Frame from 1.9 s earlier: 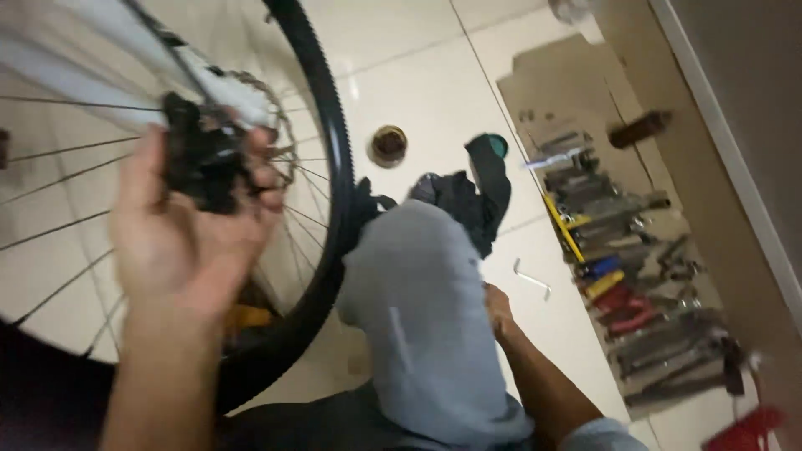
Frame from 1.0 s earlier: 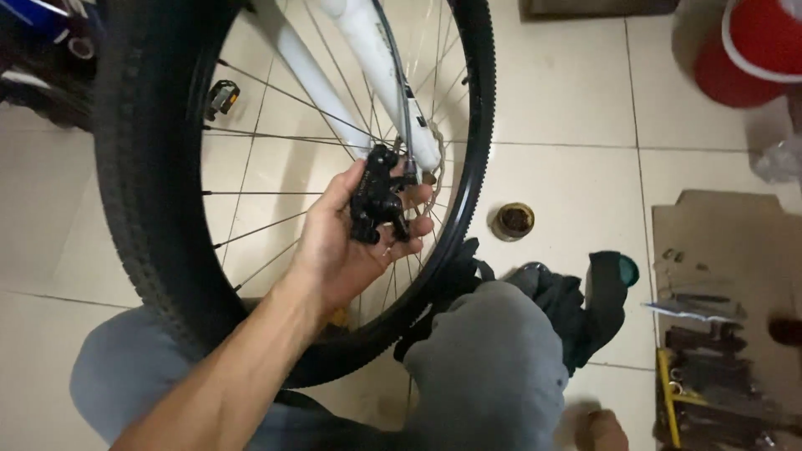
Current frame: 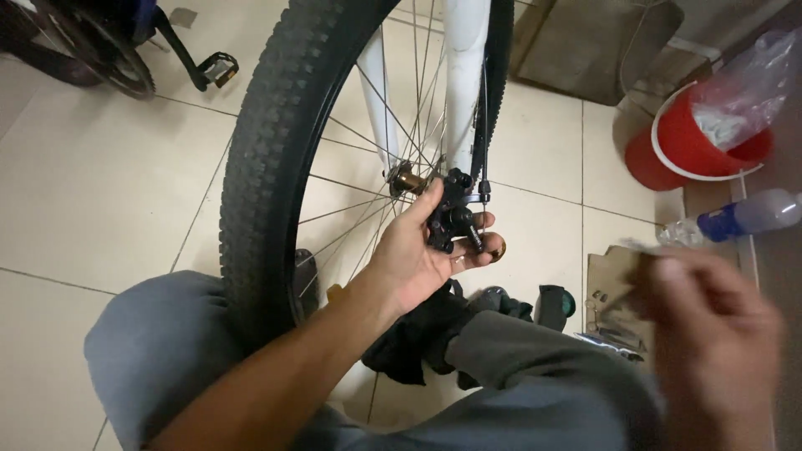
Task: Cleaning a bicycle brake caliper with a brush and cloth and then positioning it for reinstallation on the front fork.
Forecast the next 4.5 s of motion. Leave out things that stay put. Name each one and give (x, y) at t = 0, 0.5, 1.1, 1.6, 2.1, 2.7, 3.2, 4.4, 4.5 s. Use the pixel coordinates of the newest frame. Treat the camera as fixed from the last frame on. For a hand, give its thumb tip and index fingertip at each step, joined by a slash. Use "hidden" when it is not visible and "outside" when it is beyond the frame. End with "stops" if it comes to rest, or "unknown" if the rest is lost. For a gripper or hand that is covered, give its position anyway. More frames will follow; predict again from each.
black brake caliper: (455, 213) (458, 216) (462, 219) (462, 216) (462, 217) (475, 222) (482, 222) (485, 232) (486, 232)
silver hex key: (645, 257) (544, 267) (532, 265) (528, 269) (524, 266) (519, 265) (523, 265) stops
left hand: (438, 181)/(474, 201) (436, 178)/(478, 205) (444, 182)/(478, 199) (444, 181)/(480, 203) (444, 180)/(482, 198) (477, 189)/(488, 206) (484, 197)/(487, 211) (498, 207)/(504, 211) (500, 209)/(505, 214)
right hand: (668, 265)/(653, 273) (558, 246)/(544, 256) (543, 244)/(532, 247) (537, 253)/(525, 258) (533, 264)/(523, 266) (530, 274)/(518, 276) (535, 278)/(522, 282) (536, 281)/(527, 271) (534, 282)/(524, 271)

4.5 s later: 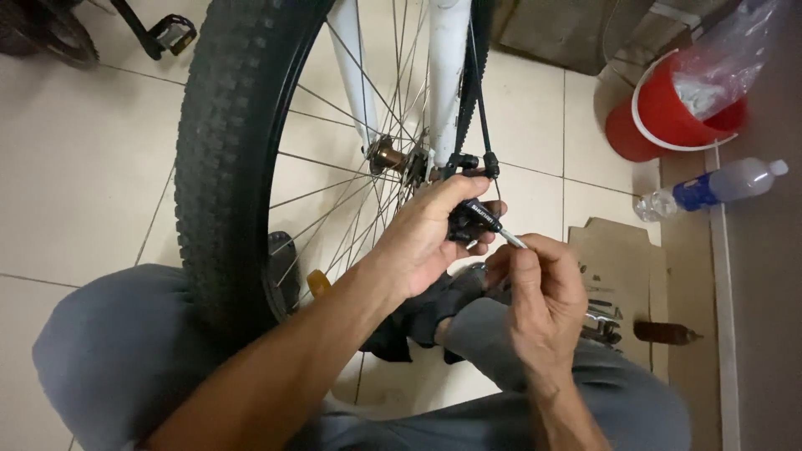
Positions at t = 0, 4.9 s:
black brake caliper: (471, 207) (399, 201)
silver hex key: (515, 241) (509, 390)
left hand: (485, 182)/(491, 187) (383, 172)/(408, 188)
right hand: (522, 258)/(511, 246) (583, 315)/(574, 327)

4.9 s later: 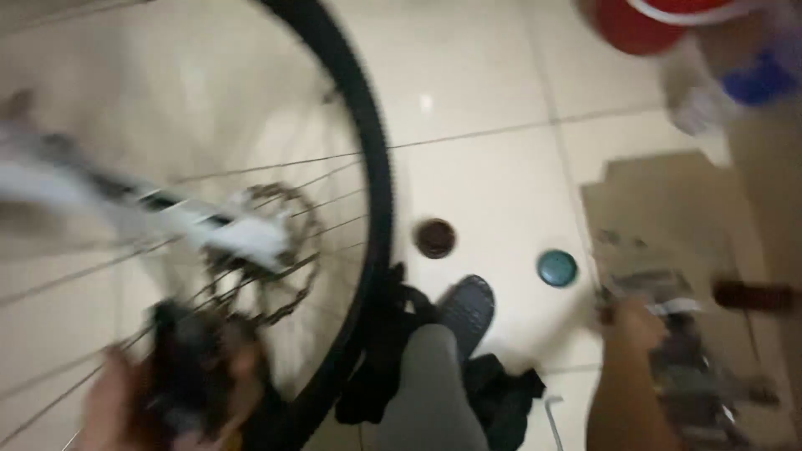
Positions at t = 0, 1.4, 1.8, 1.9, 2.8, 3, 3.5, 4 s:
black brake caliper: (188, 370) (108, 418) (115, 414) (116, 416) (114, 434) (131, 430) (152, 417) (160, 424)
blue and white toothbrush: (662, 307) (322, 415) (322, 367) (330, 398) outside outside outside outside
left hand: (122, 358)/(218, 327) (52, 399)/(120, 393) (53, 397)/(134, 388) (63, 393)/(126, 392) (47, 419)/(139, 389) (54, 430)/(163, 379) (62, 430)/(190, 355) (109, 413)/(176, 386)
right hand: (630, 301)/(623, 318) outside/(336, 404) (332, 420)/(339, 363) outside/(338, 386) outside outside outside outside

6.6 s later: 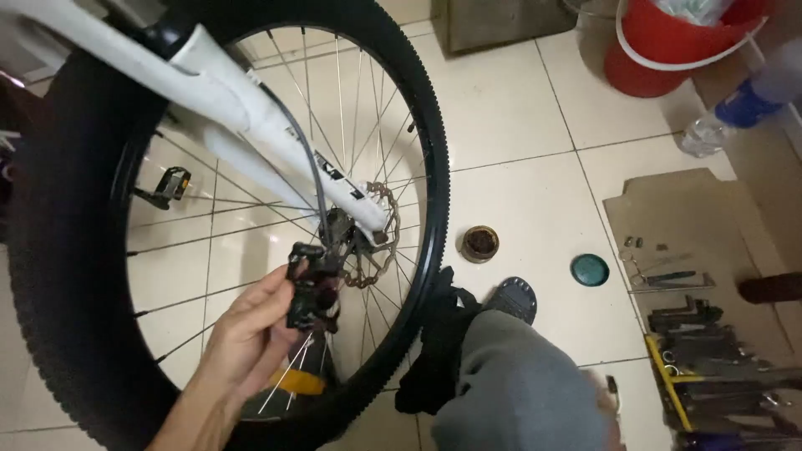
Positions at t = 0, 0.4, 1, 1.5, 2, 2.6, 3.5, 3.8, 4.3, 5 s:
black brake caliper: (313, 288) (304, 286) (310, 288) (322, 277) (323, 287) (331, 282) (379, 251) (395, 245) (419, 209) (429, 203)
dark cleaning cloth: hidden (525, 262) (377, 215) (350, 195) (396, 213) (388, 209) (437, 342) stops
left hand: (294, 293)/(325, 268) (285, 289)/(317, 268) (292, 290)/(320, 266) (309, 281)/(338, 257) (306, 293)/(324, 261) (317, 286)/(339, 259) (395, 273)/(369, 233) (390, 266)/(378, 231) (355, 239)/(351, 217) (338, 226)/(304, 196)
right hand: (580, 431)/(585, 424) (553, 230)/(548, 216) (392, 234)/(380, 199) (351, 202)/(351, 159) (402, 226)/(396, 214) (392, 198)/(384, 180) (403, 277)/(398, 243) (419, 267)/(418, 234) (436, 231)/(439, 196) (454, 204)/(438, 190)

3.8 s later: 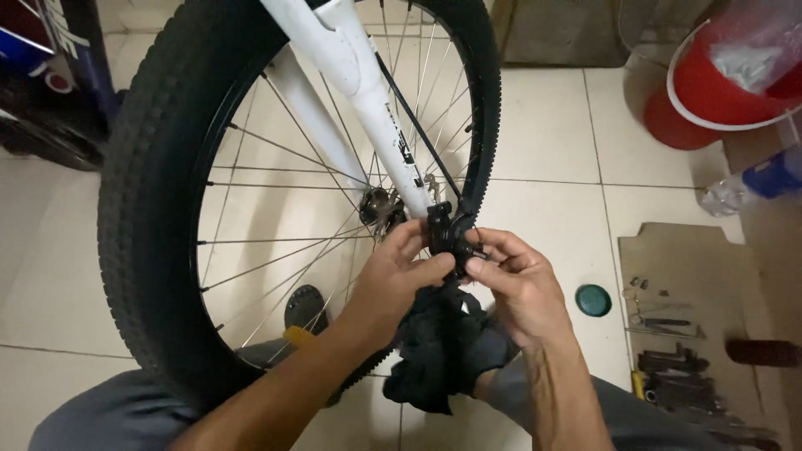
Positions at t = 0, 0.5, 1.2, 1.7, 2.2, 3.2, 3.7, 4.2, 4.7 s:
black brake caliper: (451, 238) (475, 209) (488, 205) (485, 191) (492, 192) (492, 196) (478, 184) (452, 164) (441, 170)
left hand: (455, 257)/(437, 221) (418, 224)/(412, 202) (406, 208)/(372, 172) (422, 194)/(386, 160) (415, 210)/(371, 173) (464, 185)/(463, 167) (465, 206)/(440, 180) (390, 286)/(386, 243) (425, 218)/(385, 161)
right hand: (469, 264)/(471, 232) (489, 233)/(497, 200) (514, 211)/(499, 194) (509, 192)/(490, 177) (514, 186)/(492, 176) (523, 205)/(511, 173) (491, 197)/(485, 176) (470, 180)/(460, 160) (459, 185)/(453, 165)

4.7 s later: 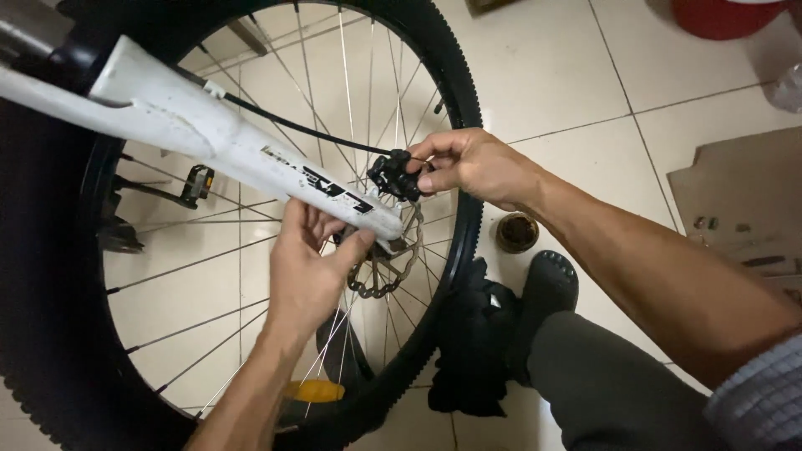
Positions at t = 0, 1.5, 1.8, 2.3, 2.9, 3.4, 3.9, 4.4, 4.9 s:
left hand: (377, 245)/(321, 190) (382, 232)/(348, 175) (380, 234)/(349, 177) (374, 220)/(365, 188) (378, 232)/(359, 184) (379, 230)/(355, 176) (382, 229)/(358, 168) (379, 236)/(354, 188) (384, 234)/(355, 184)
right hand: (421, 187)/(409, 166) (414, 152)/(400, 146) (412, 145)/(397, 139) (408, 148)/(396, 141) (401, 150)/(389, 142) (402, 186)/(380, 153) (405, 190)/(387, 161) (407, 192)/(387, 164) (402, 170)/(389, 164)

